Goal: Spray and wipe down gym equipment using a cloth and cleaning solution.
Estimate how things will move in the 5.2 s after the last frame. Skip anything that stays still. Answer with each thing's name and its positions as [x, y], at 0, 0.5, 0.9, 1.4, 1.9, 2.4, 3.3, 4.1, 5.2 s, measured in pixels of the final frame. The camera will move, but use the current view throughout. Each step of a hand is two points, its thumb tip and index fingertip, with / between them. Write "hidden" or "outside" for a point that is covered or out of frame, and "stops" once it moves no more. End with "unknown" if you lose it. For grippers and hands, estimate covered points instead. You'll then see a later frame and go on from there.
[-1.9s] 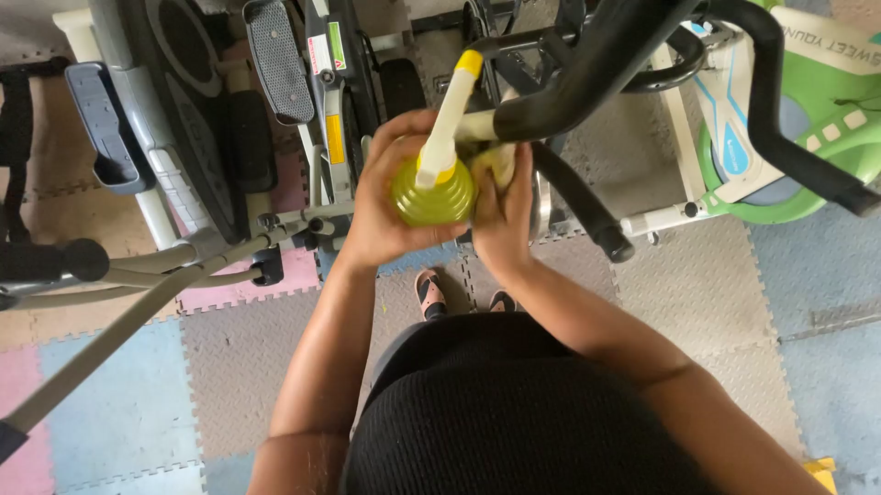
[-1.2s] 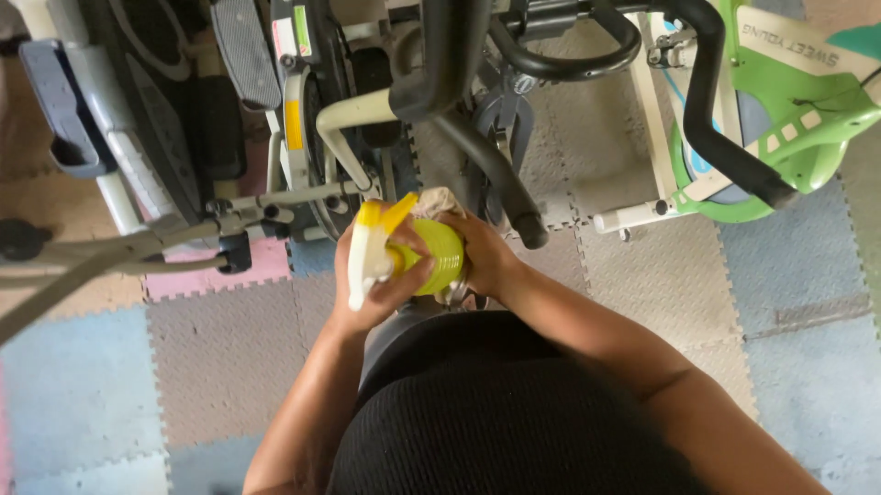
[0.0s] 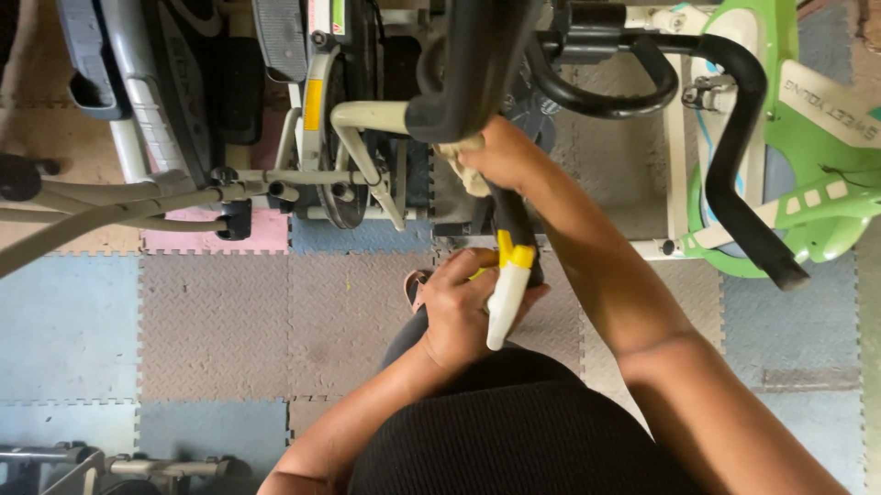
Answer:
yellow spray bottle with white trigger head: [504, 286] [482, 285] [468, 295] [474, 296] [463, 263] [469, 240] [471, 239] [465, 251] [469, 250]
beige cleaning cloth: [465, 161] [467, 176] [475, 197] [442, 164] [460, 150] [475, 164] [498, 154] [429, 116] [426, 116]
left hand: [537, 289]/[521, 264] [511, 286]/[495, 266] [495, 297]/[477, 274] [501, 295]/[482, 277] [508, 256]/[472, 216] [486, 217]/[468, 205] [497, 203]/[461, 178] [501, 235]/[486, 205] [500, 242]/[489, 214]
right hand: [458, 158]/[443, 141] [486, 148]/[449, 145] [492, 224]/[472, 192] [418, 137]/[410, 115] [473, 119]/[439, 135] [494, 217]/[467, 170] [492, 126]/[472, 117] [389, 79]/[387, 58] [427, 127]/[405, 77]

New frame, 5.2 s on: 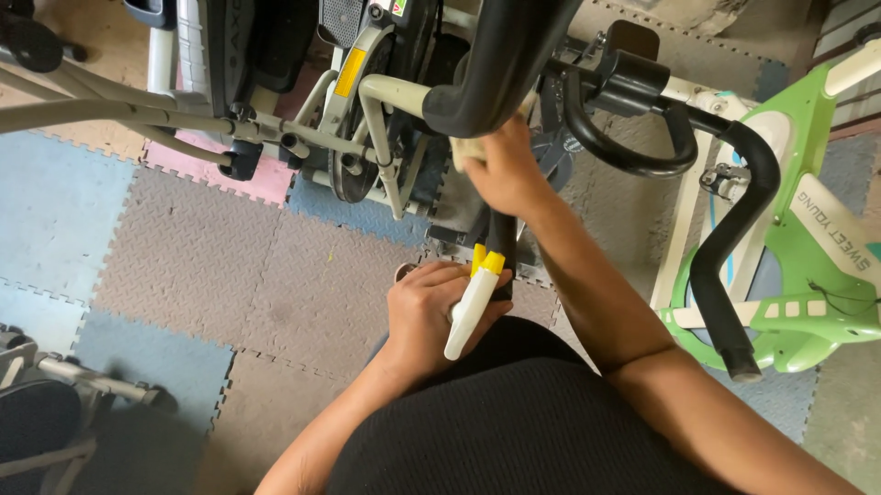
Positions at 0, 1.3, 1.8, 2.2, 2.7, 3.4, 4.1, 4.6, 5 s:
yellow spray bottle with white trigger head: [472, 300] [464, 305] [457, 313] [452, 322] [444, 324] [432, 320] [422, 318] stops
beige cleaning cloth: [472, 146] hidden [518, 149] [483, 129] [496, 78] [505, 115] [446, 53] [506, 63] [510, 67]
left hand: [504, 303]/[503, 273] [498, 309]/[497, 273] [496, 313]/[492, 278] [492, 317]/[486, 288] [484, 322]/[479, 292] [473, 318]/[468, 288] [460, 315]/[455, 283] [459, 306]/[452, 275] [450, 299]/[442, 267]
right hand: [469, 155]/[466, 103] [475, 84]/[468, 90] [527, 109]/[512, 107] [473, 95]/[450, 102] [498, 56]/[482, 60] [526, 89]/[502, 95] [436, 44]/[459, 49] [501, 40]/[500, 55] [534, 58]/[542, 29]

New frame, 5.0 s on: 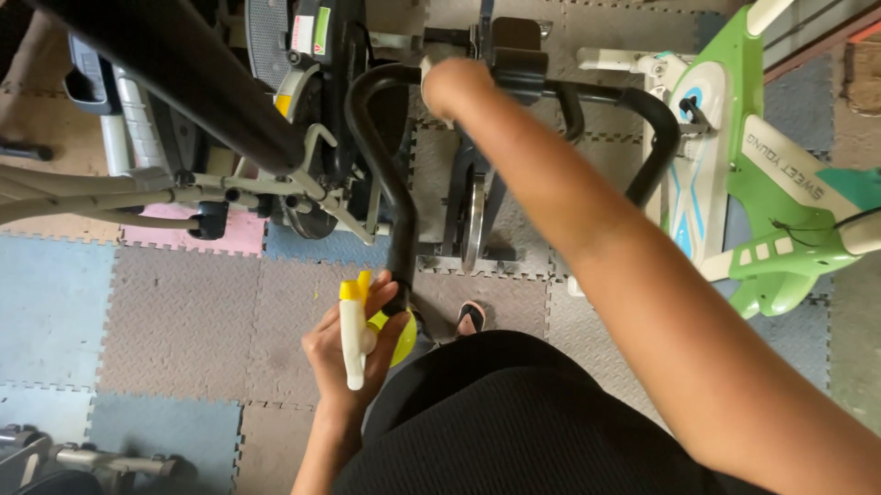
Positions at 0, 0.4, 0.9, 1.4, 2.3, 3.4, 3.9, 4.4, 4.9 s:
yellow spray bottle with white trigger head: [372, 336] [384, 340] [406, 346] [419, 352] [384, 377] [338, 281] [481, 179] [484, 163] [477, 168]
beige cleaning cloth: [434, 80] [438, 103] [492, 152] [600, 133] [531, 179] [554, 169] [561, 77] [499, 107] [534, 97]
left hand: [403, 314]/[387, 285] [415, 316]/[398, 288] [437, 318]/[417, 288] [447, 331]/[427, 302] [426, 368]/[411, 336] [386, 311]/[381, 256] [524, 187]/[519, 136] [521, 159]/[519, 119] [510, 170]/[511, 134]
right hand: [453, 67]/[454, 38] [463, 129]/[442, 91] [517, 150]/[499, 125] [610, 143]/[601, 132] [492, 193]/[475, 136] [550, 187]/[550, 162] [564, 67]/[558, 58] [484, 118]/[498, 83] [544, 121]/[499, 77]

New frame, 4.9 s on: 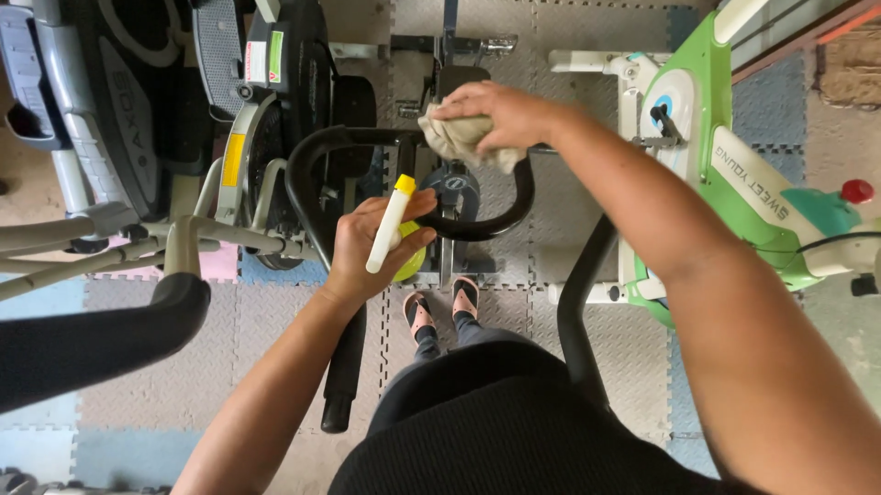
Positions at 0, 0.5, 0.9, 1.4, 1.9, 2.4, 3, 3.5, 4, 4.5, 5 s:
beige cleaning cloth: [468, 138] [438, 128] [430, 110] [483, 115] [439, 90] [427, 86] [437, 65] [472, 86] [433, 130] [443, 129] [443, 150]
left hand: [432, 235]/[429, 200] [441, 241]/[443, 213] [436, 235]/[436, 211] [437, 239]/[438, 219] [436, 238]/[437, 217] stops
right hand: [481, 160]/[429, 119] [421, 116]/[432, 107] [416, 133]/[417, 117] [490, 107]/[492, 109] [459, 103]/[442, 85] [446, 66]/[434, 69] [454, 77]/[444, 66] [486, 97]/[490, 99] [443, 146]/[424, 103] [476, 163]/[435, 132] [439, 167]/[419, 132]

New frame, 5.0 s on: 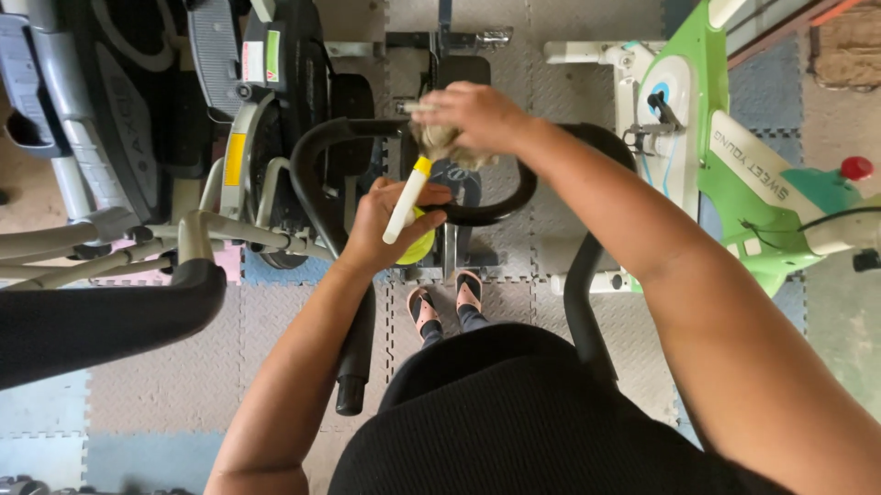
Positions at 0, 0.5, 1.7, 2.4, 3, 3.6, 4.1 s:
beige cleaning cloth: [449, 138] [553, 115] [531, 127] [583, 134] [590, 145] [538, 144] [562, 135]
left hand: [443, 220]/[442, 196] [443, 216]/[444, 193] [437, 208]/[439, 185] stops
right hand: [445, 155]/[424, 120] [549, 105]/[525, 86] [531, 130]/[530, 96] [589, 142]/[592, 130] [582, 145]/[590, 125] [530, 110]/[527, 108] [567, 141]/[560, 125]

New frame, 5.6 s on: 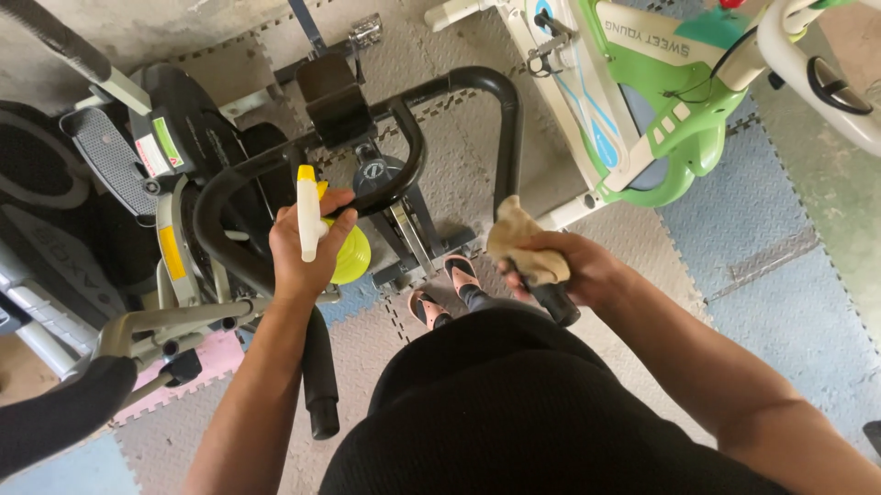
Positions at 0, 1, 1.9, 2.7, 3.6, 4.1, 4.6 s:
yellow spray bottle with white trigger head: [329, 231] [328, 234] [310, 232] [292, 233] [262, 241] [334, 397] [541, 316]
beige cleaning cloth: [523, 245] [493, 108] [501, 203] [507, 299] [489, 247] [550, 296] [575, 180]
left hand: [354, 217]/[346, 200] [353, 221]/[347, 203] [334, 215]/[327, 198] [316, 215]/[308, 198] [288, 226]/[254, 188] [375, 370]/[347, 344] [568, 294]/[546, 263]
right hand: [530, 230]/[499, 242] [487, 107]/[492, 100] [512, 196]/[483, 200] [497, 307]/[480, 266] [475, 240]/[460, 241] [538, 268]/[510, 302] [582, 195]/[548, 148]

